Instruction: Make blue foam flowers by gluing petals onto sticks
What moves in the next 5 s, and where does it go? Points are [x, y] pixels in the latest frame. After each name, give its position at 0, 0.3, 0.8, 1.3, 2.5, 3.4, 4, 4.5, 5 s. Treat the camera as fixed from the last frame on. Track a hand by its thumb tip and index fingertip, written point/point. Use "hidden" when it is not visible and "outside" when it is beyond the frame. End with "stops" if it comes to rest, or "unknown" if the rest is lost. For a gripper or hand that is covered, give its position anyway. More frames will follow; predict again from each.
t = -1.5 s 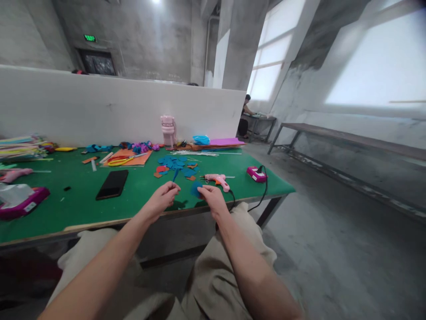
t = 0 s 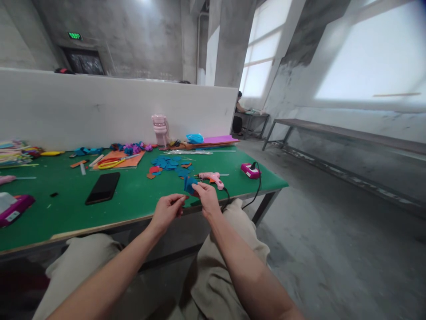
left hand: [188, 197]/[190, 198] [188, 198]/[190, 198] [188, 198]/[185, 200] [186, 197]/[186, 199] [189, 200]/[188, 201] [189, 200]/[187, 201] [187, 199]/[186, 200] [186, 197]/[186, 198] [180, 197]/[179, 195]
right hand: [193, 184]/[191, 187] [193, 184]/[192, 187] [193, 184]/[193, 187] [193, 184]/[192, 187] [192, 185]/[191, 187] [192, 185]/[191, 187] [189, 187]/[189, 185] [185, 191]/[184, 183] [184, 192]/[186, 188]

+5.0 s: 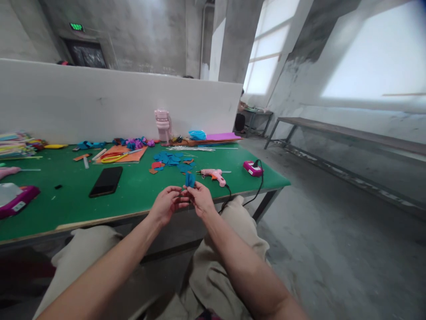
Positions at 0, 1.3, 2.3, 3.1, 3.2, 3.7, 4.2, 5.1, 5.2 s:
stick with rolled blue foam bud: [188, 183] [184, 181] [182, 184] [181, 184] stops
blue foam petal: [190, 180] [188, 179] [183, 181] [180, 181] [180, 181] [179, 181] stops

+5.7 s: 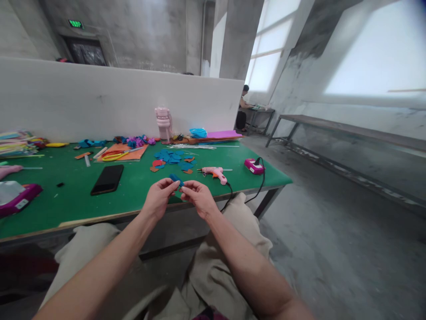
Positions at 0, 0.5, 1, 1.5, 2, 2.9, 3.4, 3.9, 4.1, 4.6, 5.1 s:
stick with rolled blue foam bud: [178, 181] [177, 181] [178, 180] [179, 179] [179, 179] [176, 177] [176, 177] [174, 177] [175, 177] [183, 182] [193, 177]
left hand: [179, 183]/[176, 186] [179, 183]/[177, 184] [180, 183]/[178, 183] [181, 184]/[182, 185] [182, 185]/[183, 186] [179, 184]/[177, 187] [181, 185]/[179, 188] [180, 184]/[175, 188] [177, 184]/[173, 186] [181, 188]/[179, 189] [187, 194]/[187, 191]
right hand: [183, 188]/[184, 185] [181, 190]/[184, 185] [181, 190]/[183, 189] [181, 190]/[181, 190] [181, 189]/[180, 191] [182, 189]/[180, 191] [181, 191]/[178, 193] [181, 190]/[178, 191] [189, 182]/[187, 180] [181, 190]/[184, 181] [190, 182]/[189, 184]

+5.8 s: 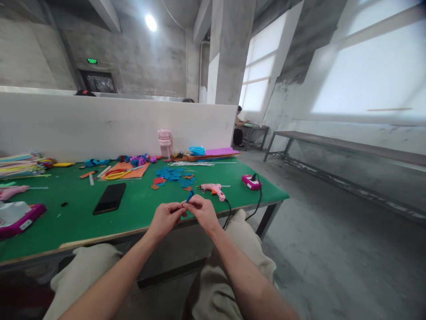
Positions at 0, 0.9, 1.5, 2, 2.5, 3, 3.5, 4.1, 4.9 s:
stick with rolled blue foam bud: [188, 198] [187, 202] [182, 198] [185, 202] [182, 202] [180, 209] [181, 209] [180, 199] [186, 197]
left hand: [187, 209]/[187, 215] [186, 208]/[188, 210] [177, 204]/[178, 203] [182, 209]/[183, 211] [181, 207]/[183, 206] [172, 203]/[178, 200] [171, 203]/[178, 200] [173, 200]/[176, 199] [188, 210]/[189, 210]
right hand: [185, 205]/[184, 207] [186, 205]/[182, 204] [195, 197]/[193, 196] [187, 205]/[186, 199] [187, 210]/[184, 200] [187, 210]/[186, 208] [188, 211]/[185, 209] [194, 202]/[191, 201] [185, 204]/[183, 203]

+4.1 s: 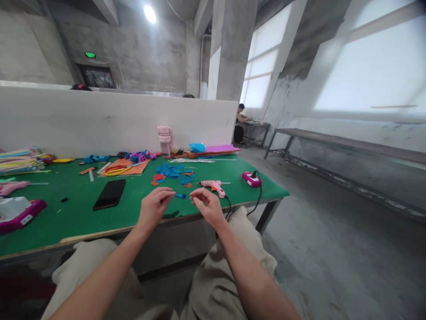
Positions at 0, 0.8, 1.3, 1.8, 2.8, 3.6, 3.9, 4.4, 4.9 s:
stick with rolled blue foam bud: [180, 196] [186, 193] [184, 193] [188, 192] [191, 188] [186, 192] [179, 195] [174, 191] [175, 192]
left hand: [173, 197]/[176, 195] [187, 207]/[188, 206] [188, 205]/[188, 206] [192, 210]/[191, 210] [179, 198]/[181, 201] [180, 201]/[181, 194] [181, 202]/[182, 202] [178, 199]/[179, 200] [181, 200]/[180, 203]
right hand: [194, 199]/[191, 197] [185, 201]/[183, 199] [186, 199]/[182, 200] [186, 199]/[185, 200] [191, 196]/[190, 199] [186, 200]/[185, 205] [180, 206]/[180, 211] stops

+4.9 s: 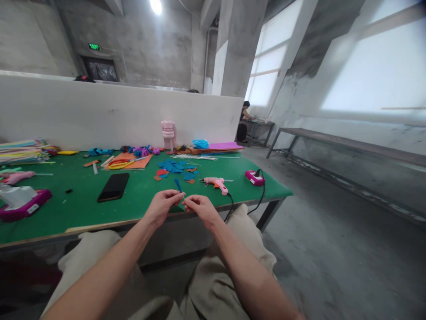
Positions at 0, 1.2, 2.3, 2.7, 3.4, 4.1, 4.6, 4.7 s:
stick with rolled blue foam bud: [178, 187] [158, 151] [165, 155] [172, 161] stops
left hand: [185, 196]/[184, 198] [160, 160]/[160, 163] [165, 165]/[164, 167] [174, 170]/[172, 174] stops
right hand: [185, 200]/[182, 204] [189, 161]/[187, 164] [186, 168]/[186, 170] [193, 175]/[188, 189] [187, 257]/[176, 249] [176, 257]/[166, 252] [190, 195]/[171, 203] [197, 188]/[175, 196]

